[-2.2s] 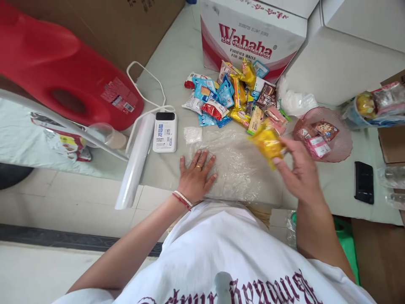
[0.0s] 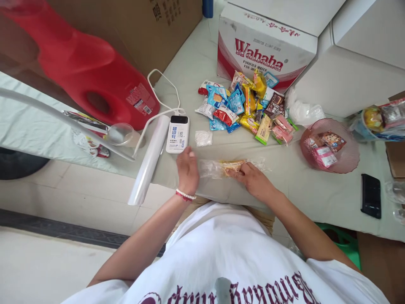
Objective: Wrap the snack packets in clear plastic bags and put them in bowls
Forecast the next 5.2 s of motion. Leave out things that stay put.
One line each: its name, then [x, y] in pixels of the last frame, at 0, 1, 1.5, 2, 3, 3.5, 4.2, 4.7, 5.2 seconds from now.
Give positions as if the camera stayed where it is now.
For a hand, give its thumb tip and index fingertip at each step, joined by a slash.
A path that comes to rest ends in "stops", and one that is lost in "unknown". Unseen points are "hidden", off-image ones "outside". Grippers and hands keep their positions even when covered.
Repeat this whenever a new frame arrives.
clear plastic bag: [223, 169] [234, 160] [270, 152] [316, 136] [320, 134] [324, 132] stops
yellow snack packet: [232, 169] [235, 158] [270, 151] [316, 135] [320, 133] [324, 132] stops
clear plastic bag: hidden hidden hidden hidden hidden [250, 154] [241, 150] [234, 152] [238, 152]
left hand: [198, 160]/[201, 154] [232, 164]/[227, 161] [247, 173]/[250, 152] [206, 175]/[203, 171] [196, 178]/[196, 180] [251, 161]/[244, 156] [233, 151]/[228, 154] [231, 151]/[226, 153] [228, 153]/[222, 156]
right hand: [242, 176]/[226, 171] [243, 164]/[238, 165] [288, 152]/[285, 146] [330, 130]/[332, 129] unknown

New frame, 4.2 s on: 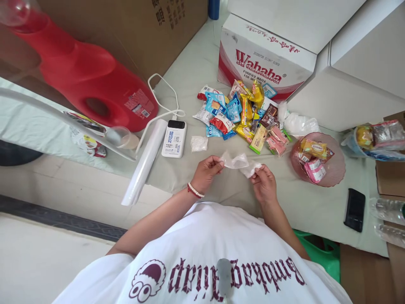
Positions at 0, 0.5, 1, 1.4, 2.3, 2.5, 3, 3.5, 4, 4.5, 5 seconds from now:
clear plastic bag: [233, 160] [226, 162] [230, 162] [227, 174] [231, 180] [230, 174] [229, 173] [219, 174] [232, 178] [225, 177] [233, 178]
left hand: [225, 162]/[221, 163] [223, 162]/[219, 163] [221, 163]/[215, 164] [207, 148]/[205, 151] [230, 167]/[226, 171] [219, 165]/[211, 162] [233, 166]/[229, 171] [187, 158]/[181, 159] [204, 189]/[213, 170] [215, 177]/[220, 166] [207, 190]/[214, 174]
right hand: [255, 168]/[258, 173] [232, 175]/[232, 171] [240, 170]/[240, 171] [253, 186]/[250, 185] [236, 169]/[235, 169] [241, 169]/[243, 168] [239, 171]/[239, 170] [254, 173]/[256, 176] [262, 174]/[262, 176] [245, 192]/[240, 187] [250, 147]/[262, 144]

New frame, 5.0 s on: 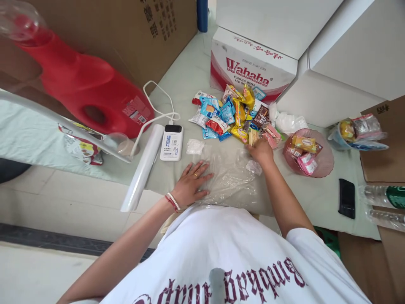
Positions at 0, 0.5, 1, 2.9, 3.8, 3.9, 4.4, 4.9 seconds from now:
green-edged cracker packet: [254, 137] [268, 116] [247, 119] hidden [226, 162] [235, 159] [225, 171] [220, 174]
green-edged cracker packet: hidden [265, 144] [265, 144] [274, 139] [221, 173] stops
left hand: [207, 191]/[212, 174] [206, 192]/[212, 175] [206, 193]/[212, 176] [209, 190]/[213, 175] [207, 193]/[208, 167] [206, 195]/[207, 167] [206, 196]/[204, 166] [188, 203]/[202, 189]
right hand: [245, 146]/[256, 143] [259, 126]/[267, 123] [247, 132]/[251, 123] [265, 134]/[277, 129] [223, 172]/[232, 165] [226, 168]/[238, 164] [231, 180]/[231, 169] [239, 196]/[229, 183]

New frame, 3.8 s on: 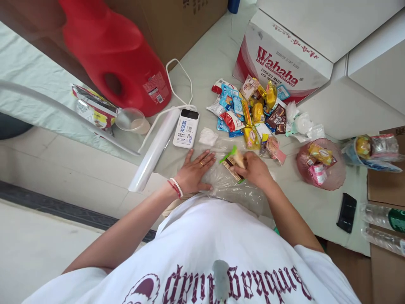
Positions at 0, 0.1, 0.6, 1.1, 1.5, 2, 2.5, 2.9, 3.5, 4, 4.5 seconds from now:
clear plastic bag: [235, 182] [235, 182] [235, 182] [235, 182] [236, 187] [235, 166] [235, 162] [242, 166] [239, 169] [238, 171] [229, 172]
green-edged cracker packet: [238, 158] [248, 157] [236, 166] [231, 169] [231, 169] [231, 169] [231, 169] [238, 168] [234, 172] [235, 173] [225, 172]
left hand: [214, 186]/[218, 160] [213, 187]/[217, 160] [212, 188]/[215, 158] [196, 193]/[213, 181] [209, 187]/[209, 186] [206, 169]/[197, 156] [198, 150]/[192, 149] [228, 164]/[236, 156] [230, 160]/[232, 162] [230, 159]/[228, 134] [200, 172]/[199, 178]
right hand: [233, 167]/[243, 162] [238, 164]/[249, 162] [240, 176]/[241, 165] [248, 194]/[240, 179] [253, 202]/[248, 201] [259, 166]/[257, 169] [261, 165]/[258, 167] [243, 147]/[240, 139] [235, 147]/[236, 147] [238, 158]/[235, 157] [236, 182]/[223, 173]

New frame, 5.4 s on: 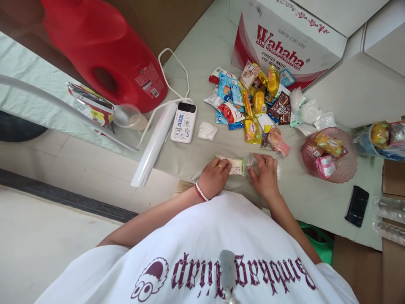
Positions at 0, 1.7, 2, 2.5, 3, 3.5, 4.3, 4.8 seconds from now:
clear plastic bag: [237, 166] [334, 164] stops
clear plastic bag: [271, 170] [271, 170] [271, 170] [256, 171] [250, 166] [239, 162] [238, 172] [240, 164]
green-edged cracker packet: [234, 166] [334, 164] stops
left hand: [228, 171]/[233, 166] [214, 170]/[209, 163] [207, 170]/[202, 163] [243, 170]/[239, 173] [242, 172]/[240, 176] [231, 160]/[231, 163] [233, 161]/[229, 163] [232, 161]/[227, 164]
right hand: [248, 168]/[248, 160] [333, 156]/[345, 162] [342, 162]/[338, 157] [261, 173]/[258, 173] [261, 167]/[255, 164] [257, 165]/[260, 160] [243, 160]/[244, 163] [252, 155]/[250, 163]

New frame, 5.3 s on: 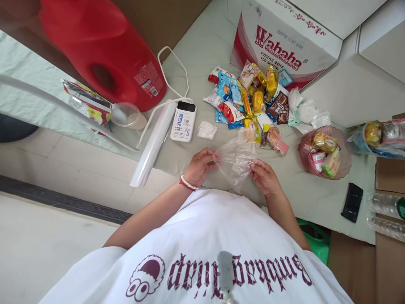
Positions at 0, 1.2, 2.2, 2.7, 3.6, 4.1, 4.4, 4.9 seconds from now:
clear plastic bag: [236, 159] [229, 156] [227, 160] [227, 160] [239, 163] [249, 169] stops
left hand: [217, 155]/[212, 156] [208, 139]/[219, 148] [208, 143]/[217, 148] [209, 144]/[217, 149] [216, 163]/[220, 154] [217, 161]/[217, 166] [223, 175]/[228, 157] [221, 181]/[226, 156]
right hand: [251, 164]/[249, 166] [263, 159]/[260, 164] [245, 158]/[244, 161] [239, 156]/[243, 162] [263, 162]/[266, 168] [283, 163]/[283, 160] [277, 156]/[281, 148] [281, 143]/[288, 142]

